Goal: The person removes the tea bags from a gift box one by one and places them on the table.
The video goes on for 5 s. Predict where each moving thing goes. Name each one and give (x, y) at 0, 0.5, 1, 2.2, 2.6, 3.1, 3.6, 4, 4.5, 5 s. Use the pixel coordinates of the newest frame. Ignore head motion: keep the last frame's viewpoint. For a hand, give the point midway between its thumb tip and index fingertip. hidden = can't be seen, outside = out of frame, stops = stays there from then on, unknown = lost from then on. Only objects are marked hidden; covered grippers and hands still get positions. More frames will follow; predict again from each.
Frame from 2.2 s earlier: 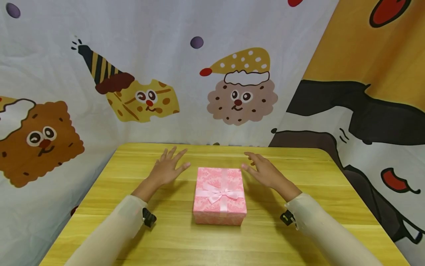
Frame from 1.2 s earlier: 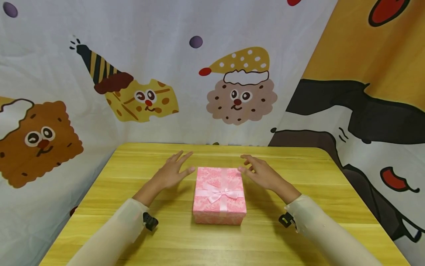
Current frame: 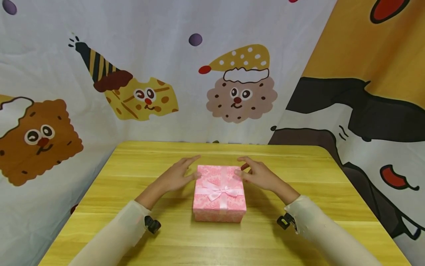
pink gift box lid with bow: (219, 189) (219, 189) (219, 189) (219, 187) (220, 188) (220, 188) (220, 185) (220, 182) (218, 178) (205, 176)
left hand: (202, 165) (204, 168) (205, 170) (205, 170) (205, 170) (204, 170) (204, 168) (204, 163) (202, 160) (190, 158)
right hand: (237, 166) (236, 169) (233, 173) (235, 173) (236, 173) (235, 172) (235, 171) (236, 168) (234, 163) (223, 160)

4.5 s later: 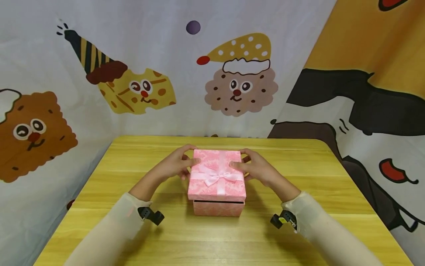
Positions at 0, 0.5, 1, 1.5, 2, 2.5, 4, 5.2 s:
pink gift box lid with bow: (217, 174) (204, 172) (189, 171) (177, 170) (167, 169) (159, 171) (147, 176) (149, 180)
left hand: (201, 155) (189, 153) (173, 151) (161, 151) (150, 150) (142, 152) (131, 165) (134, 170)
right hand: (234, 158) (222, 155) (208, 154) (197, 153) (189, 153) (181, 154) (166, 167) (167, 169)

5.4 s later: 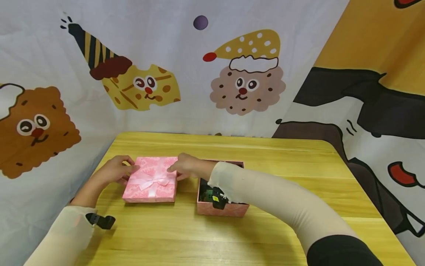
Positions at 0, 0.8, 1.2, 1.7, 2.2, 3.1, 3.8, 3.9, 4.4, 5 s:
left hand: (138, 168) (138, 169) (138, 172) (140, 172) (140, 170) (139, 164) (147, 157) (150, 156) (157, 152) (166, 150)
right hand: (172, 166) (171, 165) (169, 167) (167, 167) (167, 163) (167, 158) (171, 153) (172, 151) (179, 145) (186, 143)

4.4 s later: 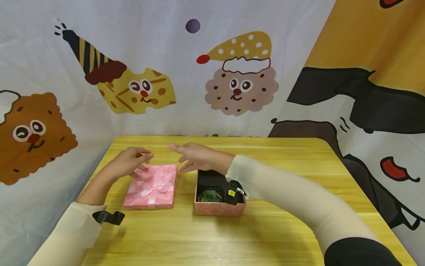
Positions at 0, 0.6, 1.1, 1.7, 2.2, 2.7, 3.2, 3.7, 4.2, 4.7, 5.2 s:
left hand: (154, 154) (162, 152) (169, 152) (179, 154) (184, 157) (189, 161) (195, 165) (199, 167) (203, 172) (204, 178) (203, 176)
right hand: (175, 147) (182, 145) (194, 140) (204, 139) (217, 141) (227, 141) (236, 145) (242, 150) (241, 158) (241, 168) (240, 173)

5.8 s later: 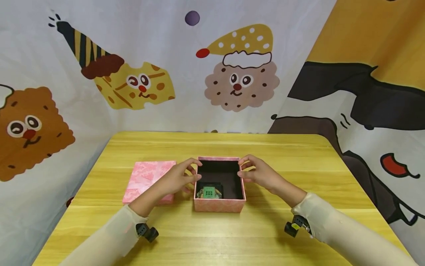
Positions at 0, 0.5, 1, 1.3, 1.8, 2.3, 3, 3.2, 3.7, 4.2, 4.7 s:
right hand: (240, 169) (237, 166) (228, 165) (220, 168) (211, 173) (205, 177) (205, 182) (205, 184) (207, 186) (208, 183) (207, 190)

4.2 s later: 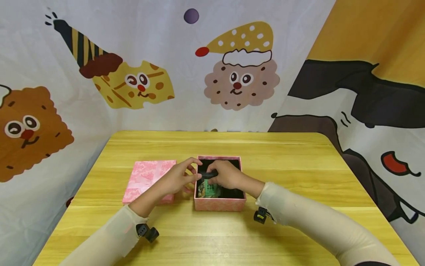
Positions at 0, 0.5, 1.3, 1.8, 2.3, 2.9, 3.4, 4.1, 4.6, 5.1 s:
green and black tea bag: (209, 185) (209, 189) (218, 177) (234, 161) (255, 148) (260, 151) (261, 157) stops
right hand: (208, 183) (207, 190) (215, 169) (234, 153) (255, 140) (261, 144) (262, 147) (267, 139) (270, 137) (270, 136)

